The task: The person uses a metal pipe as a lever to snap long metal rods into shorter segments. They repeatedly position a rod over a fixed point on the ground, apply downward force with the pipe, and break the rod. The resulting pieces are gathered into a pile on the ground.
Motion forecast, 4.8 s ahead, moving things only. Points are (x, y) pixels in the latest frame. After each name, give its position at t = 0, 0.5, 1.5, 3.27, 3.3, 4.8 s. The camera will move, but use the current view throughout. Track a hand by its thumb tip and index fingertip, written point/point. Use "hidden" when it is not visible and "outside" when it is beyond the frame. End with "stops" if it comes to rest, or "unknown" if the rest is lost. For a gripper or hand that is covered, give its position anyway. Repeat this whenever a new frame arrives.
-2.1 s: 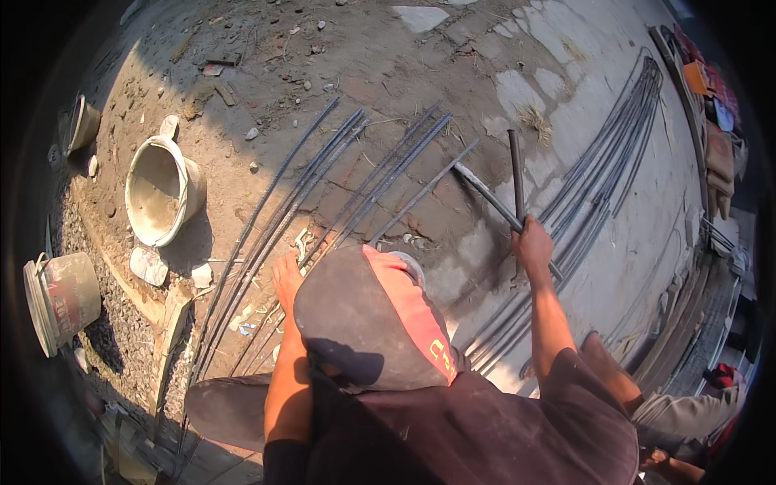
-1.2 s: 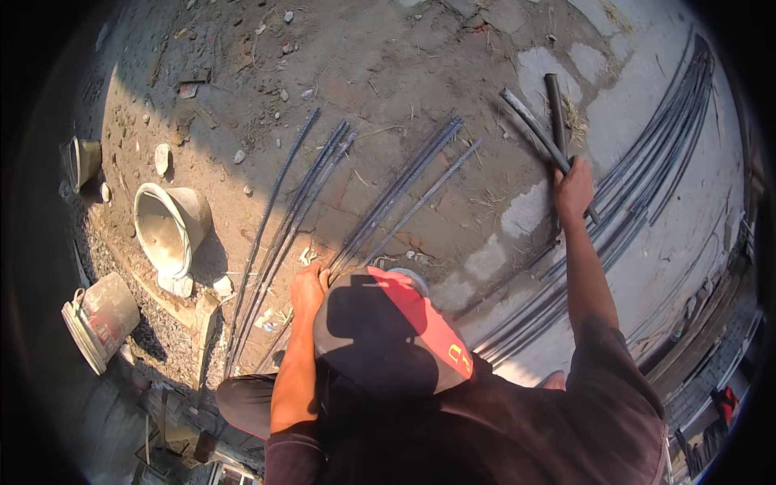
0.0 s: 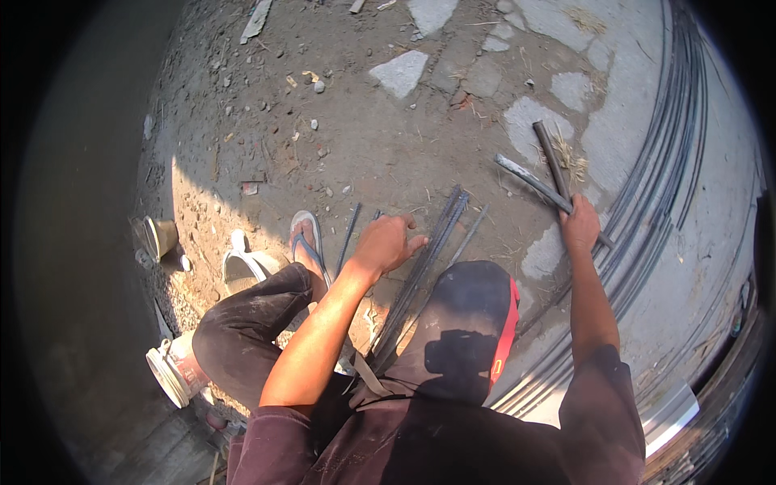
gray metal pipe: (555, 198) hidden hidden hidden hidden (548, 179)
left hand: (425, 242)/(411, 229) (344, 287)/(326, 275) (338, 256)/(322, 239) (388, 280)/(375, 244) (386, 280)/(374, 245) (317, 338)/(296, 286)
right hand: (564, 212)/(575, 203) (529, 190)/(538, 178) (476, 173)/(487, 162) (488, 172)/(502, 163) (488, 172)/(502, 163) (564, 205)/(578, 207)

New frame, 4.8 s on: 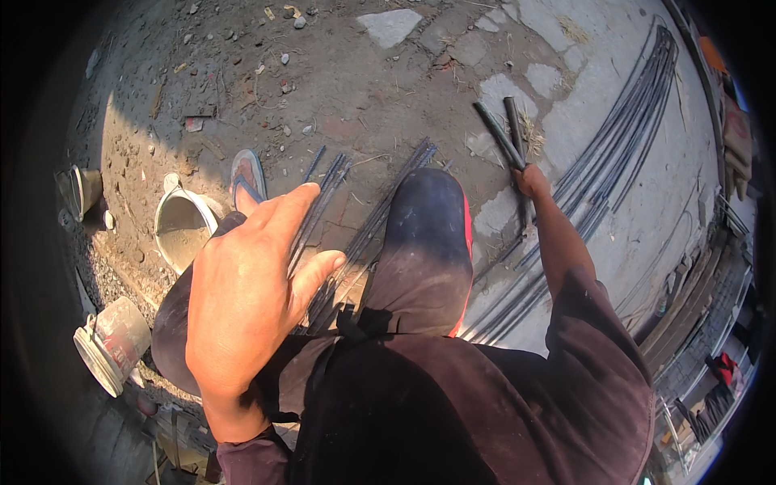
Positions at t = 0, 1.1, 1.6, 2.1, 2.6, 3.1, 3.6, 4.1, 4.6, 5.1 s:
rusty brown pipe with bending jaw: (518, 152) (518, 154) (417, 75) (441, 61) (408, 38) (422, 39) (397, 47) (400, 59) (415, 63) (392, 57)
gray metal pipe: (507, 143) (509, 146) (488, 99) (551, 177) (466, 203) stops
long steel rebar rod: hidden hidden hidden hidden hidden (362, 228) (346, 228) (343, 226) (351, 238) (346, 222)
left hand: (328, 260)/(307, 195) (423, 109)/(408, 110) (440, 34)/(447, 65) (479, 29)/(465, 51) outside/(429, 21) (467, 1)/(447, 30) (429, 4)/(414, 37) (431, 14)/(425, 45) (457, 35)/(450, 55) (425, 10)/(410, 41)
right hand: (514, 170)/(526, 174) (505, 160)/(520, 163) (459, 62)/(473, 86) (549, 206)/(562, 218) (445, 165)/(451, 171) (394, 187)/(394, 187) (384, 173)/(384, 172) (378, 173)/(378, 172) (393, 183)/(397, 179) (379, 174)/(382, 170)

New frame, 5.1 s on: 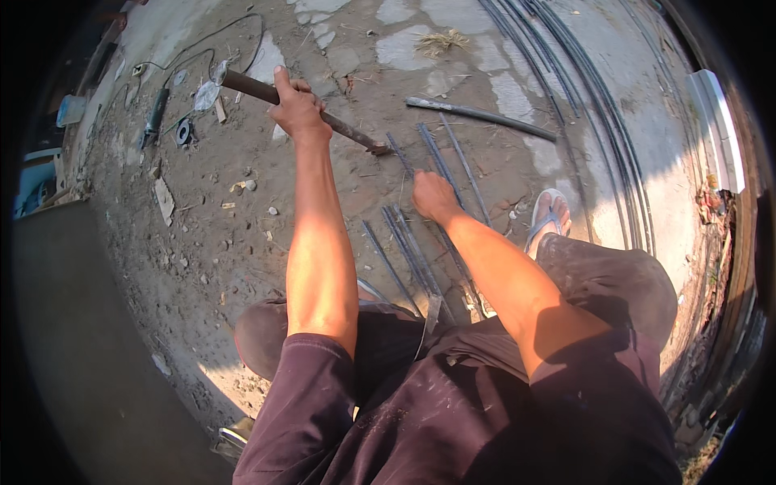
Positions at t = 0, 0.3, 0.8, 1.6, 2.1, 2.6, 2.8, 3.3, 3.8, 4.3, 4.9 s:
rusty brown pipe with bending jaw: (309, 112) (315, 125) (323, 111) (334, 104) (348, 111) (341, 110) (340, 109) (349, 111) (337, 114) (351, 100) (329, 112)
long steel rebar rod: (449, 245) (446, 244) (444, 247) (446, 249) (449, 247) (446, 250) (448, 249) (448, 247) (447, 251) (447, 247) (413, 181)
left hand: (278, 70)/(302, 92) (270, 86)/(303, 105) (305, 68)/(332, 91) (330, 56)/(335, 79) (348, 62)/(355, 81) (342, 64)/(349, 83) (338, 65)/(347, 85) (351, 67)/(358, 88) (328, 68)/(345, 94) (342, 24)/(347, 56) (315, 41)/(329, 64)
right hand: (422, 188)/(422, 184) (421, 183)/(422, 181) (412, 187)/(418, 192) (422, 179)/(421, 178) (423, 183)/(423, 181) (419, 188)/(418, 186) (420, 184)/(419, 182) (419, 186)/(417, 185) (417, 188)/(416, 185) (419, 185)/(419, 181) (450, 127)/(474, 123)

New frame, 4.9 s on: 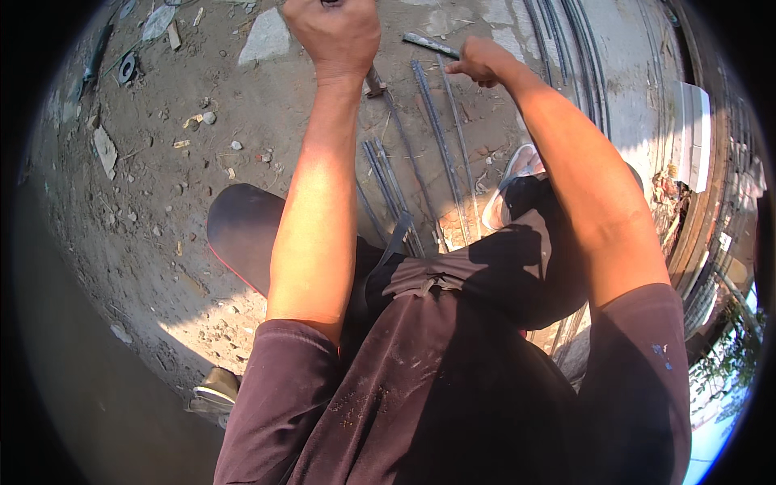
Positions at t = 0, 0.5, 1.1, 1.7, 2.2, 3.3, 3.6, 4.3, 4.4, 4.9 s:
rusty brown pipe with bending jaw: (355, 48) (339, 31) outside (382, 0) outside (398, 8) (405, 13) outside outside outside
gray metal pipe: (458, 55) (458, 55) outside (362, 27) (351, 32) (347, 24) (341, 9) outside outside outside
left hand: outside outside/(360, 6) outside outside outside outside outside outside outside outside
right hand: (448, 70)/(471, 70) (502, 4)/(517, 7) (452, 6)/(463, 3) outside outside outside outside outside outside outside

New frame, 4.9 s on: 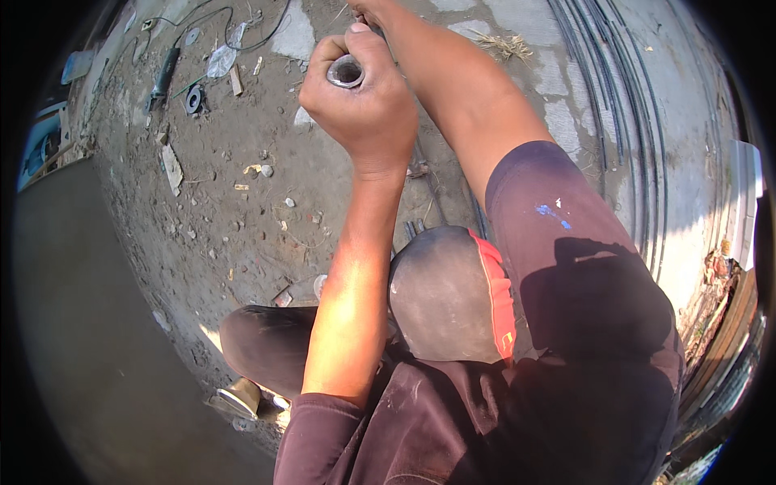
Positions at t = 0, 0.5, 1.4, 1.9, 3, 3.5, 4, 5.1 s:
rusty brown pipe with bending jaw: (364, 103) (366, 105) (409, 177) hidden (393, 179) (404, 171) (432, 168) (298, 272)
gray metal pipe: (371, 21) (387, 48) (417, 135) (467, 262) (469, 296) (479, 287) (488, 277) (692, 390)
left hand: (352, 26)/(374, 61) (351, 26)/(371, 49) (363, 37)/(377, 58) (378, 33)/(387, 49) (399, 139)/(422, 153) (416, 177)/(425, 183) (429, 183)/(441, 194) (312, 300)/(324, 325)
right hand: outside outside outside/(386, 25) (590, 378)/(523, 300) (447, 260)/(459, 267) (453, 286)/(472, 294) (487, 301)/(495, 306) (617, 449)/(607, 466)

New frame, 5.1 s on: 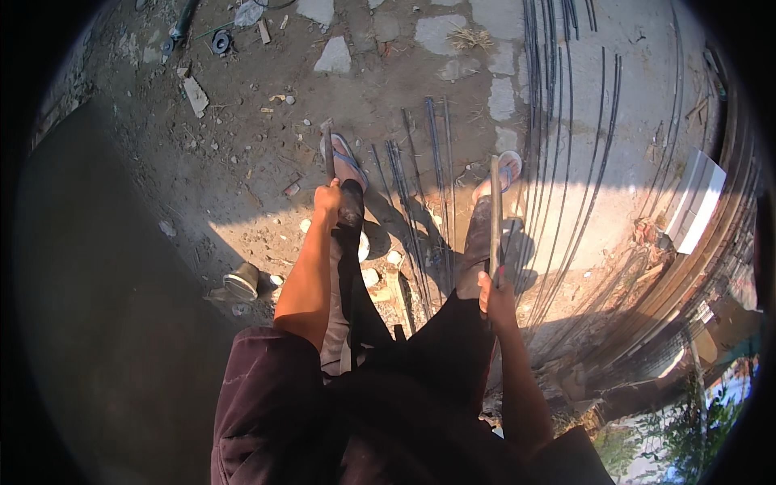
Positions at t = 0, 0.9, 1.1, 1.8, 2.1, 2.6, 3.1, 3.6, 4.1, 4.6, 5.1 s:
rusty brown pipe with bending jaw: (330, 164) (399, 135) (389, 139) (392, 130) (402, 115) (410, 102) (416, 108) (427, 111) (432, 111) (429, 116) (434, 118)
gray metal pipe: (495, 236) (513, 86) stops
long steel rebar rod: hidden (442, 171) (442, 171) (434, 161) (437, 164) (448, 162) (448, 157) (448, 152) (449, 144) (449, 152) hidden
left hand: (337, 179)/(342, 194) (402, 156)/(389, 138) (381, 139)/(382, 142) (388, 130)/(395, 145) (394, 121)/(397, 138) (404, 99)/(405, 117) (417, 108)/(410, 123) (440, 122)/(425, 131) (453, 126)/(436, 134) (445, 110)/(436, 122) (449, 103)/(440, 117)
right hand: (482, 275)/(481, 289) (456, 141)/(461, 135) (437, 125)/(443, 125) (435, 129)/(441, 123) (435, 132)/(441, 129) (438, 134)/(443, 134) (436, 132)/(441, 133) (435, 133)/(439, 131) (438, 132)/(438, 134) (447, 134)/(456, 137) (533, 170)/(525, 178)

